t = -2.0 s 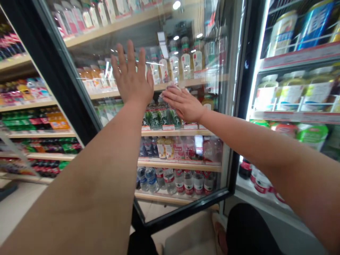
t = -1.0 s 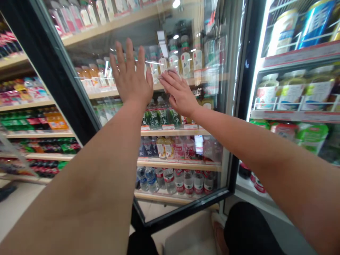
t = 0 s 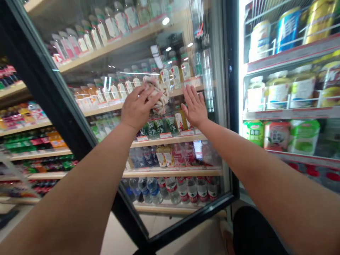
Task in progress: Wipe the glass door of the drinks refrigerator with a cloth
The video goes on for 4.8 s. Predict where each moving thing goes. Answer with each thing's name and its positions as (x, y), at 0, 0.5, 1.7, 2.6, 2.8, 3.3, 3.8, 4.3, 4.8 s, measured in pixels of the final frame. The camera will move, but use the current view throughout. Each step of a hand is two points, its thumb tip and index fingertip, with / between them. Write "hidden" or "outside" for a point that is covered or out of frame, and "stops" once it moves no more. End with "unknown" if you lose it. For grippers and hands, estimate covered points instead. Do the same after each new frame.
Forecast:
small white patterned cloth: (156, 96) (161, 97) (159, 104) (161, 100) (168, 106) (173, 113) (171, 108) (156, 89) (156, 91)
left hand: (151, 101)/(160, 94) (165, 110)/(170, 103) (157, 112)/(168, 103) (161, 108)/(173, 102) (166, 111)/(175, 105) (171, 117)/(179, 112) (169, 113)/(179, 109) (159, 96)/(169, 86) (155, 102)/(166, 90)

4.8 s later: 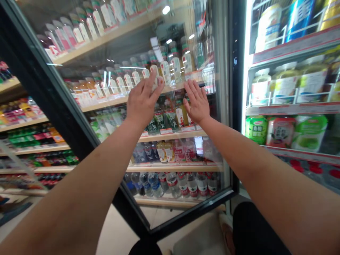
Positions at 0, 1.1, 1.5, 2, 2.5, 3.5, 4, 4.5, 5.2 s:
small white patterned cloth: (155, 84) (154, 87) (158, 96) (160, 98) (170, 110) (152, 105) (152, 112) (162, 115) (170, 112)
left hand: (154, 96)/(166, 83) (155, 94)/(162, 86) (158, 105)/(170, 93) (162, 110)/(172, 101) (165, 114)/(176, 108) (149, 117)/(162, 112) (144, 119)/(159, 115) (155, 120)/(169, 118) (167, 115)/(177, 114)

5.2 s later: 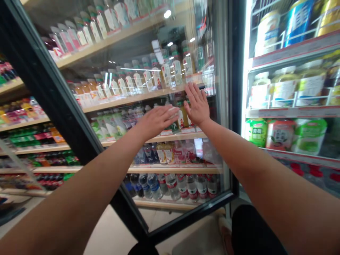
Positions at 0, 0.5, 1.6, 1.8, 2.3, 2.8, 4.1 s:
small white patterned cloth: (171, 113) (166, 96) (169, 106) (171, 111) (171, 113) (158, 96) (178, 121)
left hand: (167, 117)/(178, 115) (169, 108)/(177, 104) (165, 114)/(176, 110) (165, 116)/(176, 113) (165, 118)/(177, 115) (161, 110)/(172, 103) (170, 123)/(181, 120)

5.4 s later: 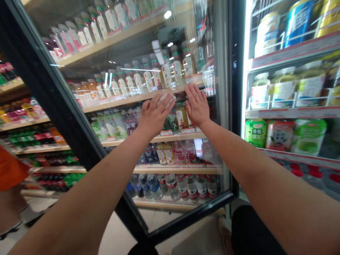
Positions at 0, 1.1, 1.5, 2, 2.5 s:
small white patterned cloth: (166, 102) (176, 111) (164, 117) (181, 108) (194, 112)
left hand: (167, 114)/(177, 106) (170, 117)/(178, 109) (160, 123)/(159, 106) (157, 123)/(153, 106) (161, 123)/(150, 103)
right hand: (187, 103)/(184, 89) (181, 108)/(175, 93) (174, 116)/(162, 114) (189, 116)/(178, 112) (197, 116)/(189, 112)

